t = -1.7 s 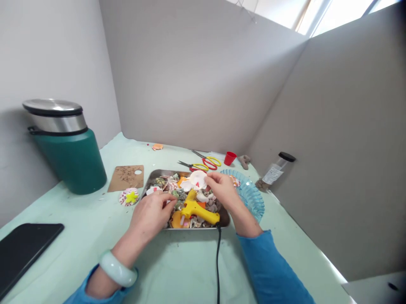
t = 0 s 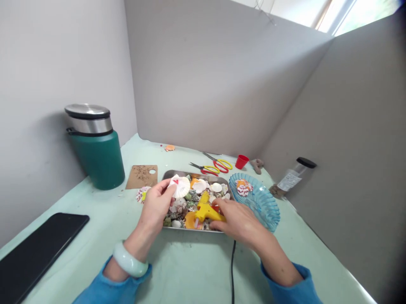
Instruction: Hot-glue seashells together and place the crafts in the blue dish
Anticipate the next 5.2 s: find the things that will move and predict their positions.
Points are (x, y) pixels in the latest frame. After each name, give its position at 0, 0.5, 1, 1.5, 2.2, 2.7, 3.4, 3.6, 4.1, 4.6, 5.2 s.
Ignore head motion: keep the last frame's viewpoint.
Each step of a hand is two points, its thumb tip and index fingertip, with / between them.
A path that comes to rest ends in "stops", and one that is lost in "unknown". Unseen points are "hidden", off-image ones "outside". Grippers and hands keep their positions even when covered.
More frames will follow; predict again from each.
white seashell with red decoration: (180, 186) (177, 187) (183, 191) stops
yellow hot glue gun: (207, 210) (232, 178) (216, 196) (211, 198) stops
left hand: (180, 184)/(179, 183) (180, 185)/(178, 179) (185, 188)/(182, 190) stops
right hand: (212, 222)/(215, 212) (224, 191)/(223, 188) (207, 206)/(204, 208) (202, 209)/(200, 210) (201, 212)/(200, 211) (202, 209)/(200, 210) stops

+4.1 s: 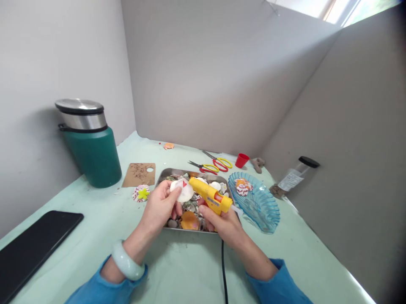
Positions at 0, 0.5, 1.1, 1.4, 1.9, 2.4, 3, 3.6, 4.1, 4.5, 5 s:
white seashell with red decoration: (182, 190) (182, 191) (181, 190) (181, 191) (181, 191) (177, 187) (175, 188) (173, 190) stops
left hand: (184, 187)/(181, 190) (184, 187)/(181, 191) (184, 186)/(179, 190) (184, 185)/(180, 190) (183, 187)/(180, 191) (179, 183)/(178, 186) (174, 182)/(178, 184) (175, 181)/(177, 186) (175, 182)/(174, 187) (173, 181)/(171, 188) (177, 182)/(171, 193)

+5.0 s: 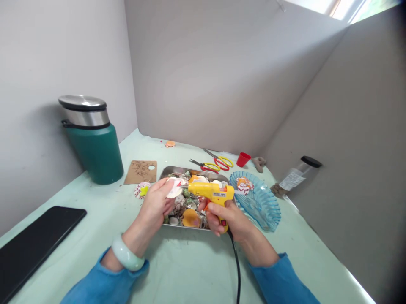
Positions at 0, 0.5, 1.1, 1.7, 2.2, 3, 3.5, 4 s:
white seashell with red decoration: (174, 187) (177, 188) (179, 185) (184, 190) stops
left hand: (179, 180)/(172, 190) (180, 179)/(175, 190) (184, 183)/(177, 187) (188, 187)/(185, 196) stops

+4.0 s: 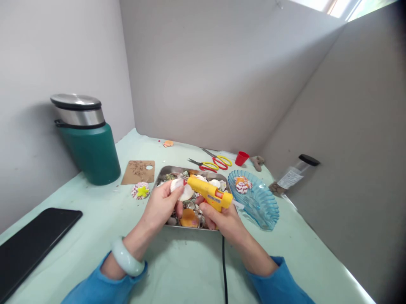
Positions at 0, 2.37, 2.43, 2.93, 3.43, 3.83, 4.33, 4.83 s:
white seashell with red decoration: (182, 189) (169, 181) (169, 181) (172, 182) (172, 183) (172, 182) (177, 184) (180, 189)
yellow hot glue gun: (211, 194) (201, 208) (201, 208) (201, 208) (201, 208) (203, 201) (215, 193) (215, 191)
left hand: (187, 186)/(184, 195) (174, 179)/(174, 182) (173, 179)/(174, 182) (175, 180)/(175, 183) (176, 181)/(176, 186) (176, 181)/(176, 184) (181, 182)/(180, 188) (183, 185)/(180, 192)
right hand: (200, 203)/(198, 204) (215, 250)/(206, 231) (225, 274)/(208, 251) unknown

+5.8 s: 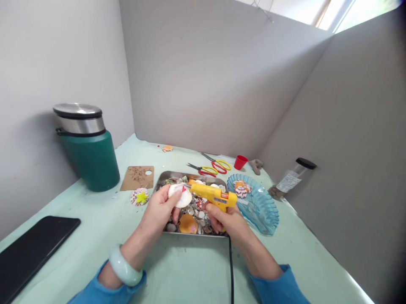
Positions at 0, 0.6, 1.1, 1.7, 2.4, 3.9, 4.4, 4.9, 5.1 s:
yellow hot glue gun: (215, 197) (214, 197) (212, 198) (213, 199) (213, 199) (208, 204) (209, 205) (207, 205) (212, 200)
right hand: (207, 204)/(208, 212) (204, 205)/(212, 218) (203, 208)/(205, 215) (202, 207)/(204, 214) (202, 209)/(202, 211) (200, 214)/(202, 214) (199, 214)/(201, 212) (199, 214)/(204, 216) (200, 210)/(200, 210)

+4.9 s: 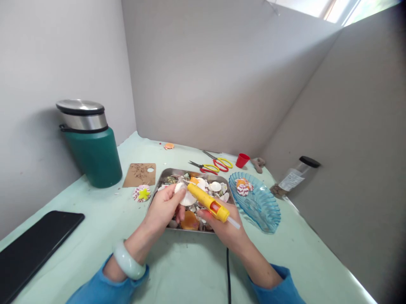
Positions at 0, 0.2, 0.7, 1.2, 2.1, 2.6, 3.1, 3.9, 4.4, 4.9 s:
white seashell with red decoration: (185, 194) (185, 193) (184, 192) (181, 190) (177, 189) (177, 187) (178, 188) (173, 184) (166, 181) (165, 182)
yellow hot glue gun: (209, 203) (214, 198) (216, 195) (217, 196) (220, 193) (213, 197) (215, 197) (211, 198) (202, 209) (197, 213)
left hand: (188, 188)/(185, 199) (188, 189)/(185, 198) (187, 186)/(185, 197) (183, 184)/(183, 192) (180, 182)/(179, 190) (178, 184)/(177, 190) (182, 186)/(179, 188) (178, 183)/(175, 182) (171, 179)/(169, 179) (171, 180)/(169, 179)
right hand: (201, 211)/(205, 213) (202, 207)/(202, 207) (206, 204)/(205, 208) (210, 203)/(205, 208) (211, 201)/(207, 206) (204, 206)/(208, 217) (205, 207)/(204, 208) (204, 208)/(209, 210) (205, 213)/(206, 202) (182, 195)/(175, 193)

